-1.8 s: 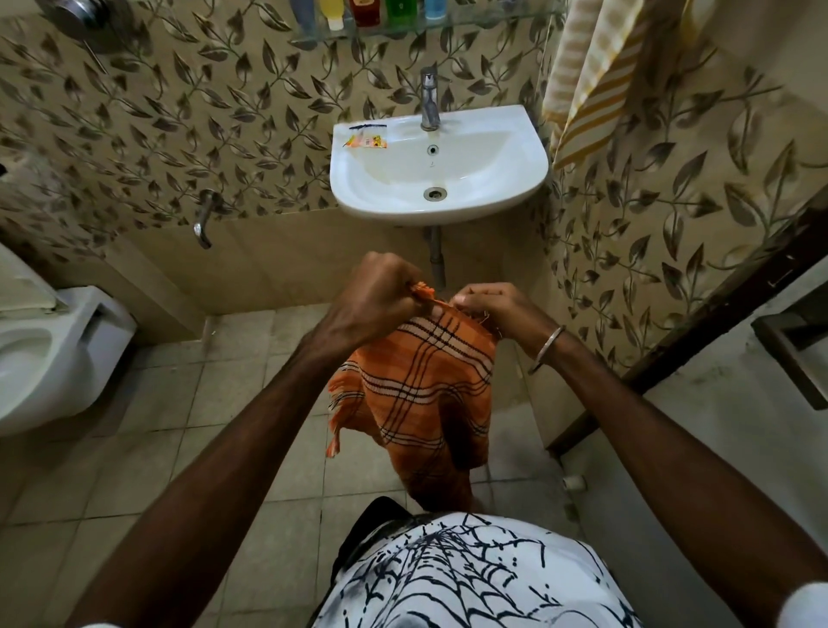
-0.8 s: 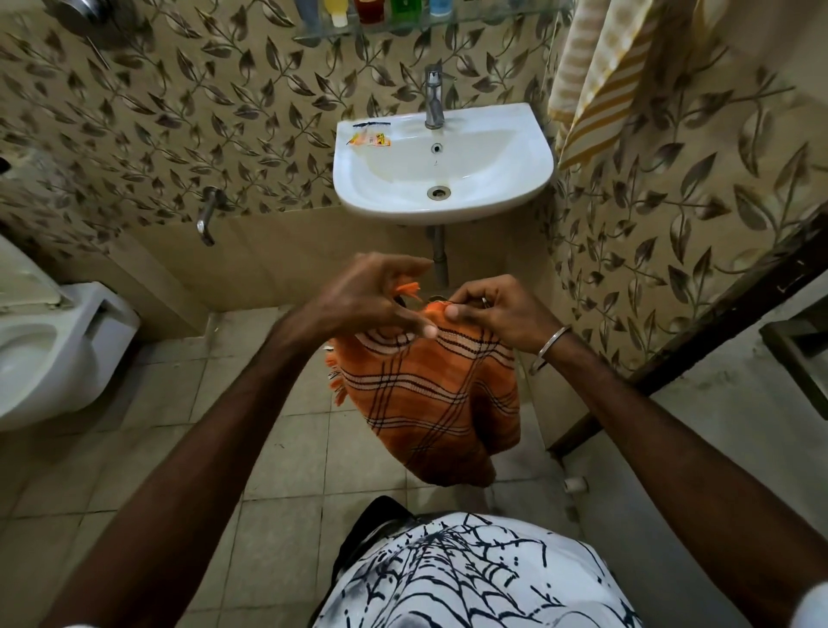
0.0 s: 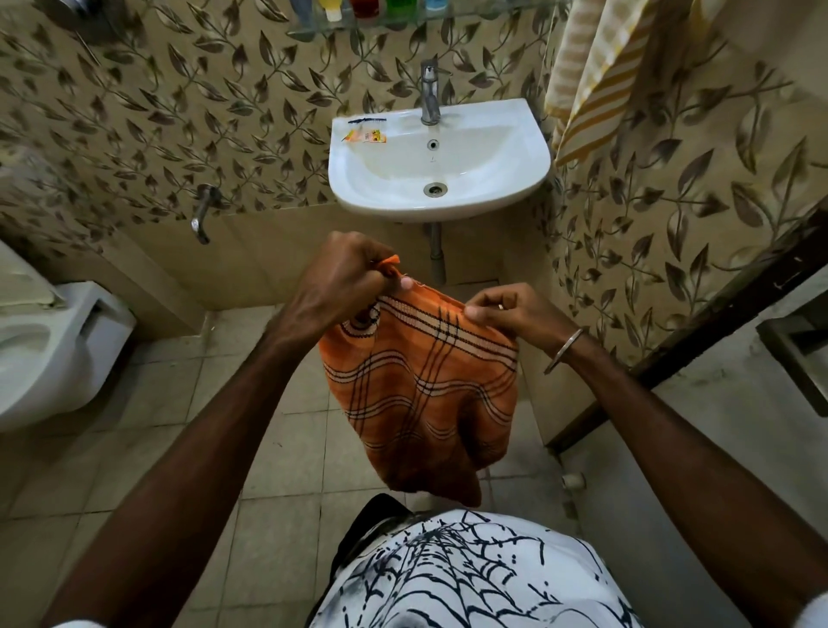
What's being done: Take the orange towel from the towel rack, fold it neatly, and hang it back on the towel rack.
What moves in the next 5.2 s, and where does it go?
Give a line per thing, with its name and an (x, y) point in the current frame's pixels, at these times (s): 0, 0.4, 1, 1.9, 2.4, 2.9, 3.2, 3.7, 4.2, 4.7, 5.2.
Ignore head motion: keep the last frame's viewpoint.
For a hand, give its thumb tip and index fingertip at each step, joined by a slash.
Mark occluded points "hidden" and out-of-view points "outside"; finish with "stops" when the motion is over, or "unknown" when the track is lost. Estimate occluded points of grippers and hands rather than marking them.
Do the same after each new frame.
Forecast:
orange plaid towel: (422, 382) (418, 372) (437, 388) (435, 390) (433, 390) (420, 388) (435, 401) (433, 389) (437, 399) (450, 411) (423, 400)
left hand: (410, 278)/(393, 284) (391, 284)/(382, 274) (441, 311)/(424, 308) (451, 345)/(446, 302) (431, 314)/(423, 309) (410, 317)/(406, 292) (453, 337)/(440, 324) (412, 306)/(394, 301) (462, 350)/(461, 276) (464, 333)/(450, 324) (446, 330)/(438, 319)
right hand: (468, 311)/(463, 316) (454, 310)/(454, 310) (463, 304)/(460, 317) (441, 318)/(440, 314) (477, 325)/(469, 331) (463, 318)/(461, 319) (455, 320)/(453, 322) (484, 328)/(479, 325) (462, 323)/(460, 318) (479, 319)/(475, 320) (494, 328)/(495, 317)

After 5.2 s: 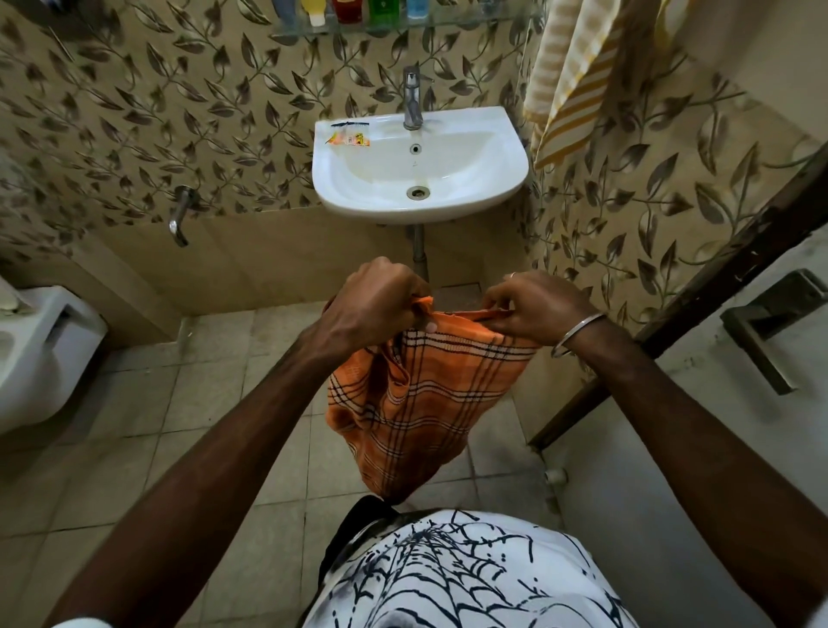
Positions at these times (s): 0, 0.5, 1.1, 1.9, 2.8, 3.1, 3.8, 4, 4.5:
orange plaid towel: (414, 391) (406, 381) (423, 375) (412, 382) (438, 368) (439, 374) (427, 369) (416, 356) (395, 326)
left hand: (436, 321)/(428, 311) (411, 314)/(400, 305) (396, 243)/(376, 264) (417, 222)/(394, 254) (415, 261)/(411, 253) (414, 261)/(418, 254) (396, 259)/(408, 232) (383, 244)/(391, 212) (340, 214)/(342, 177)
right hand: (481, 320)/(482, 309) (493, 317)/(488, 306) (509, 319)/(500, 313) (403, 292)/(403, 290) (424, 270)/(432, 280) (428, 264)/(435, 274) (426, 286)/(430, 292) (435, 305)/(441, 302) (458, 328)/(469, 327)

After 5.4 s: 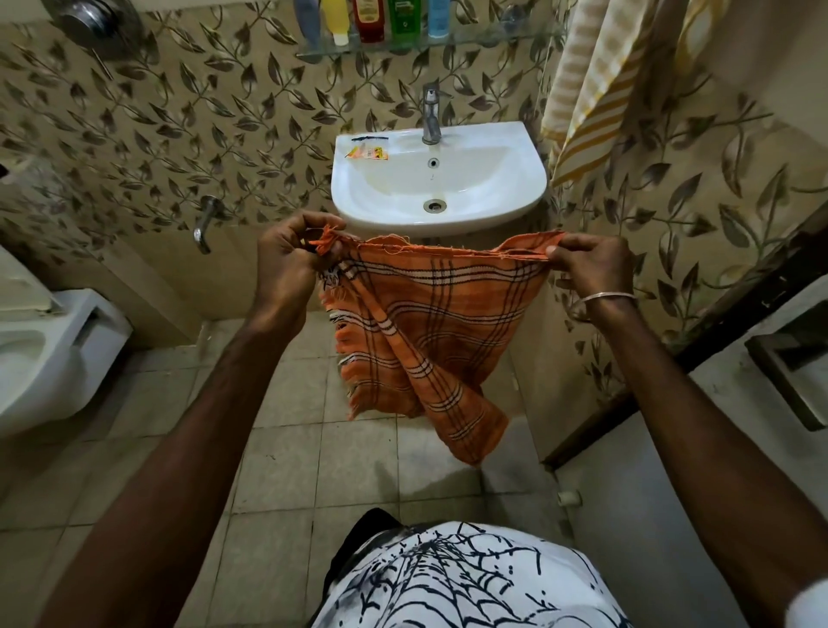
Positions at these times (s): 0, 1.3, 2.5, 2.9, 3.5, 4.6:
orange plaid towel: (427, 330) (413, 344) (423, 353) (406, 341) (416, 335) (424, 295)
left hand: (332, 251)/(339, 224) (301, 262)/(299, 236) (292, 241)/(293, 219) (289, 238)/(290, 216) (299, 240)/(299, 214) (397, 225)/(389, 195)
right hand: (545, 251)/(549, 243) (538, 254)/(552, 246) (533, 274)/(516, 282) (524, 278)/(475, 271) (475, 327)/(420, 278) (403, 203)/(415, 209)

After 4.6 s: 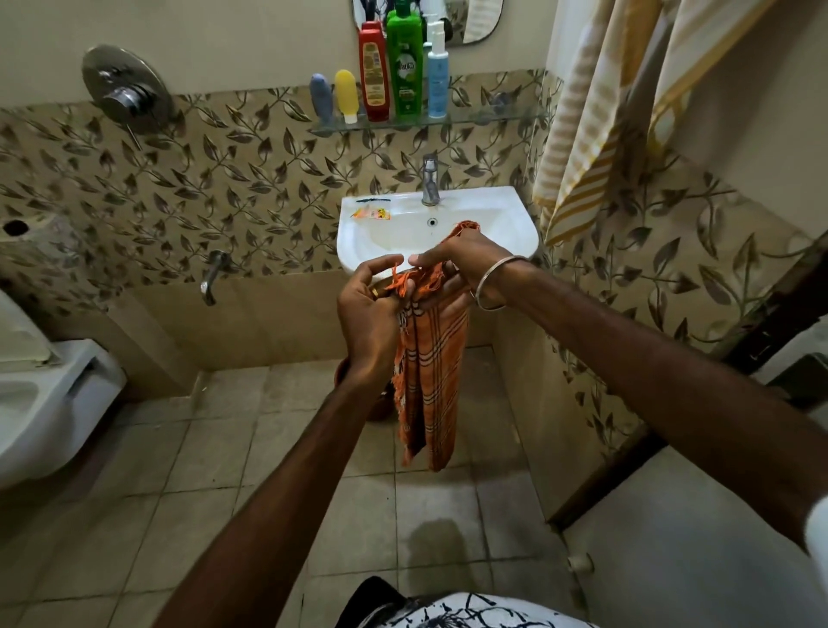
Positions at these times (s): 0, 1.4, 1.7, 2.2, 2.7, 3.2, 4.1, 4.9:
orange plaid towel: (431, 350) (394, 298) (404, 317) (408, 316) (394, 340) (412, 332) (424, 304) (374, 284)
left hand: (406, 286)/(398, 259) (354, 218)/(362, 205) (289, 206)/(371, 224) (390, 293)/(393, 262) (366, 273)/(379, 263) (382, 279)/(347, 239) (405, 238)/(392, 235) (342, 193)/(340, 200)
right hand: (411, 266)/(422, 270) (439, 279)/(431, 265) (428, 224)/(410, 222) (466, 149)/(425, 205) (432, 256)/(417, 257) (431, 252)/(445, 241) (420, 226)/(420, 192) (426, 335)/(429, 346)

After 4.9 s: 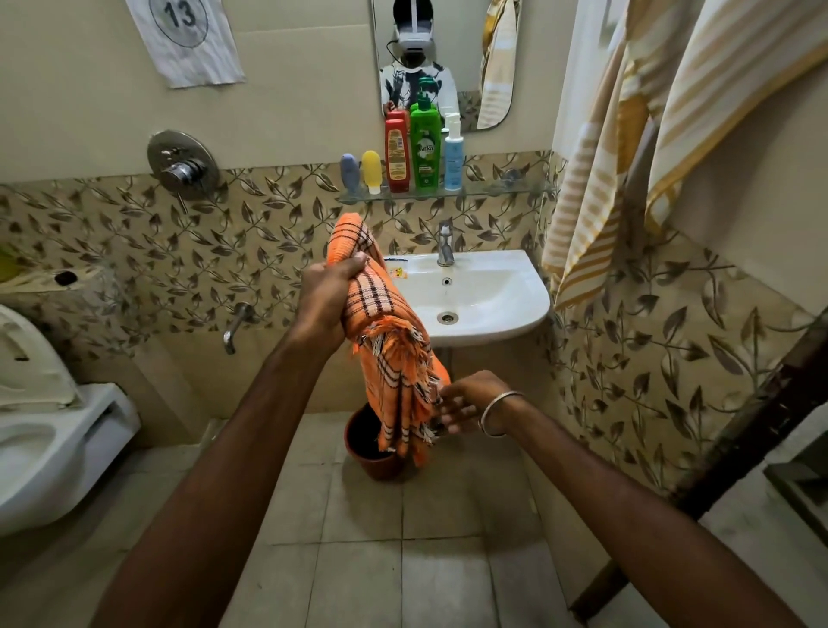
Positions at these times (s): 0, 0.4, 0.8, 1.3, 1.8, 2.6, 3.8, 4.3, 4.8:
orange plaid towel: (391, 343) (379, 335) (386, 347) (395, 364) (457, 323) (505, 136) (631, 31) (636, 25) (632, 14)
left hand: (366, 262)/(363, 268) (339, 285)/(342, 289) (345, 287)/(344, 291) (393, 299)/(404, 280) (393, 275)/(394, 253) (461, 41)/(457, 11) outside outside (572, 4)/(585, 17)
right hand: (439, 394)/(441, 405) (492, 345)/(488, 340) (488, 367)/(486, 360) (434, 310)/(428, 260) (479, 252)/(478, 220) (541, 43)/(533, 15) outside outside outside

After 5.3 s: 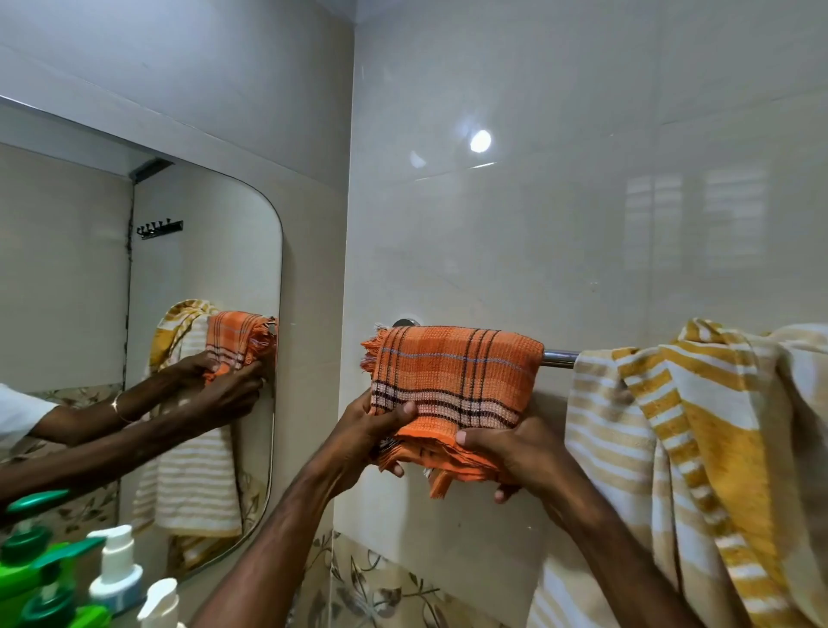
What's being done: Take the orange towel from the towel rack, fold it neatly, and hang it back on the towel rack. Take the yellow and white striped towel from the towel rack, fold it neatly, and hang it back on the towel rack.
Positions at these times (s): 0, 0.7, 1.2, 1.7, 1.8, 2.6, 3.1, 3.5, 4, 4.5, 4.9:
orange plaid towel: (453, 391) (450, 392) (405, 392) (405, 392) (405, 392) (405, 392) (405, 392) (405, 392) (405, 392) (405, 392) hidden
yellow and white striped towel: (699, 473) (699, 473) (749, 545) outside outside hidden hidden hidden hidden hidden hidden
left hand: (418, 409)/(412, 397) (423, 408)/(407, 399) (609, 368)/(592, 377) outside outside unknown
right hand: (459, 435)/(467, 446) (468, 464)/(537, 382) (755, 384)/(756, 360) outside outside unknown

